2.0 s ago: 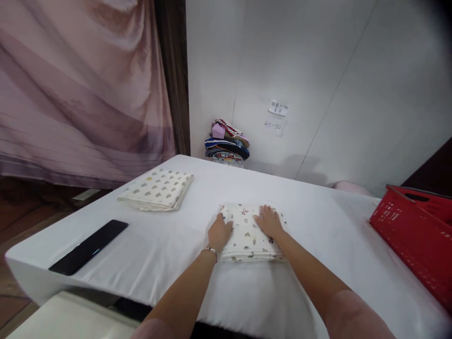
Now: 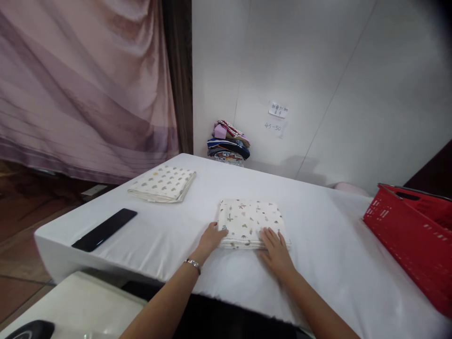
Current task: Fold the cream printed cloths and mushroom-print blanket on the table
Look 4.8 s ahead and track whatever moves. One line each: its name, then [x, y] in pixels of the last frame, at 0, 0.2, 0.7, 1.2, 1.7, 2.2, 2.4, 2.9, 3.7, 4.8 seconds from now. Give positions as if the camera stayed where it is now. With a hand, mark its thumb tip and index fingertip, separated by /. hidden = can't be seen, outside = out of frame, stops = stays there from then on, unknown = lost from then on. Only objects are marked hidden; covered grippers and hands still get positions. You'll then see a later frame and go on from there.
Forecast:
cream mushroom-print blanket: [250, 223] [251, 224] [253, 226] [254, 228] [249, 225] [246, 226] [248, 226] [241, 223] stops
left hand: [226, 231]/[219, 225] [229, 227]/[227, 225] [228, 228]/[225, 228] [226, 206]/[216, 201] [226, 215]/[214, 207] [228, 221]/[215, 209] [227, 224]/[214, 211] [219, 217]/[211, 207] [232, 240]/[232, 238] [229, 246]/[233, 242]
right hand: [262, 250]/[259, 233] [250, 251]/[241, 232] [245, 250]/[237, 234] [244, 254]/[235, 241] [234, 251]/[225, 238] [268, 247]/[266, 237] [279, 237]/[281, 229] [270, 241]/[274, 230] [254, 243]/[249, 241] [255, 253]/[250, 243]

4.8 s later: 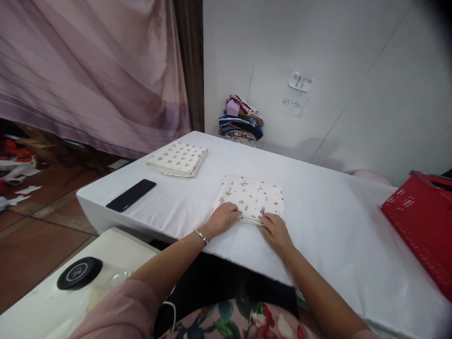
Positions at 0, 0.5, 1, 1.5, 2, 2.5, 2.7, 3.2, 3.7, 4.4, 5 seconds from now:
cream mushroom-print blanket: [250, 199] [250, 199] [250, 201] [251, 201] [251, 199] [264, 210] [257, 212] [254, 212] stops
left hand: [239, 219]/[243, 216] [234, 218]/[244, 213] [230, 213]/[240, 208] [227, 211]/[238, 202] [221, 206]/[232, 197] [232, 163]/[229, 153] [235, 175]/[232, 172] [236, 180]/[230, 177] [246, 187]/[243, 178] [248, 194]/[245, 184] [229, 194]/[221, 184]
right hand: [263, 226]/[258, 218] [270, 226]/[258, 216] [275, 225]/[261, 213] [279, 226]/[266, 211] [285, 219]/[275, 206] [310, 178]/[316, 162] [289, 184]/[291, 177] [269, 194]/[272, 185] [266, 197]/[270, 189] [263, 212]/[265, 202] [285, 231]/[293, 218]

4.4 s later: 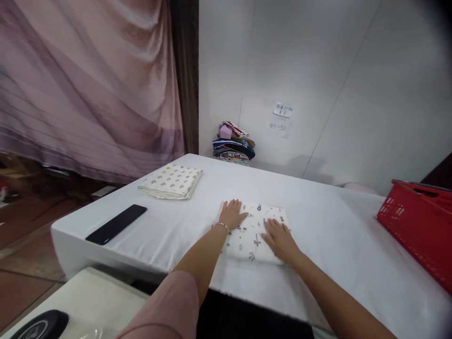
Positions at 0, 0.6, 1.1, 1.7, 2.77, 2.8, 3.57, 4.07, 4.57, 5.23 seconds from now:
cream mushroom-print blanket: [255, 233] [253, 232] [270, 239] [275, 242] [272, 241] [272, 241] [272, 241] [273, 240] [275, 245] [262, 232]
left hand: [247, 213]/[243, 204] [226, 215]/[217, 205] [239, 233]/[234, 231] [249, 240]/[243, 244] [246, 208]/[244, 213] [246, 208]/[244, 213] [247, 211]/[243, 215] [254, 221]/[244, 218] [251, 221]/[244, 222] [242, 216]/[236, 215]
right hand: [264, 232]/[264, 221] [289, 253]/[295, 237] [304, 222]/[310, 212] [293, 227]/[303, 219] [292, 225]/[297, 218] [292, 225]/[297, 218] [294, 226]/[298, 219] [295, 233]/[301, 226] [291, 232]/[292, 228] [281, 223]/[284, 221]

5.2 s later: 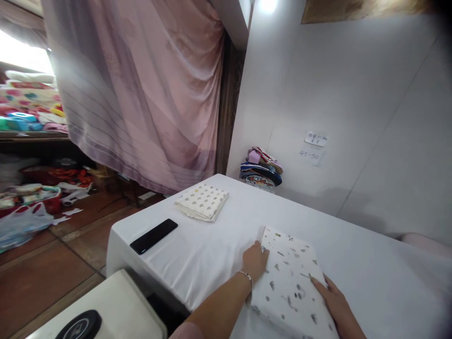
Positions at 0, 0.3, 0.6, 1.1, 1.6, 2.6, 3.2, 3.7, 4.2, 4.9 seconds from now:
cream mushroom-print blanket: [290, 281] [291, 277] [293, 284] [293, 282] [294, 273] [283, 260] [282, 257] [278, 256] [275, 256] [275, 258]
left hand: [267, 252]/[260, 249] [267, 256]/[258, 246] [269, 253]/[260, 250] [273, 250]/[271, 256] [273, 241]/[270, 243] [262, 261]/[256, 250] [258, 267]/[252, 252] [257, 270]/[253, 255] stops

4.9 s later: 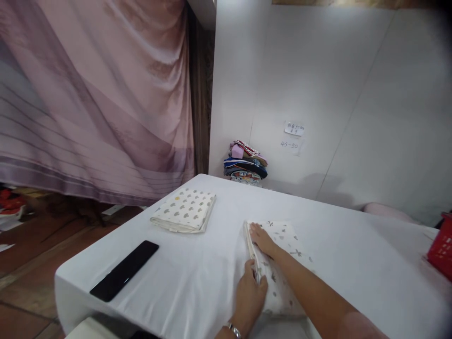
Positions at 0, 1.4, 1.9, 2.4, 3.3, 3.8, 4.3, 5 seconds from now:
left hand: [261, 279]/[255, 262] [261, 281]/[248, 261] [262, 294]/[250, 266] [272, 295]/[268, 274] [250, 230]/[248, 231] [249, 226]/[246, 229] [266, 235]/[260, 224] [263, 238]/[257, 226]
right hand: [251, 233]/[248, 227] [319, 289]/[317, 275] [298, 307]/[291, 285] [290, 308]/[283, 287] [287, 277]/[284, 260] [287, 277]/[284, 261] [288, 278]/[284, 261] [273, 233]/[276, 224]

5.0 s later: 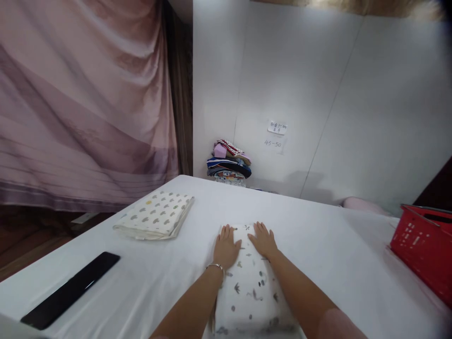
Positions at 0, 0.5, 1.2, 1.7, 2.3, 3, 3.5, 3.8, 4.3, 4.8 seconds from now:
cream mushroom-print blanket: [249, 276] [249, 276] [259, 277] [276, 287] [277, 282] [284, 269] stops
left hand: [239, 241]/[234, 229] [238, 240]/[233, 228] [233, 268]/[229, 253] [238, 266]/[238, 259] [227, 252]/[235, 243] [241, 264]/[240, 258] [259, 279]/[263, 271] [257, 272]/[262, 273] [257, 278]/[261, 276] [259, 277]/[261, 275]
right hand: [250, 235]/[255, 226] [275, 296]/[274, 273] [297, 291]/[296, 271] [299, 318]/[292, 295] outside/[267, 330] [329, 320]/[313, 300] [313, 310]/[305, 296] [309, 300]/[301, 294] [310, 307]/[299, 297] [312, 300]/[303, 296]

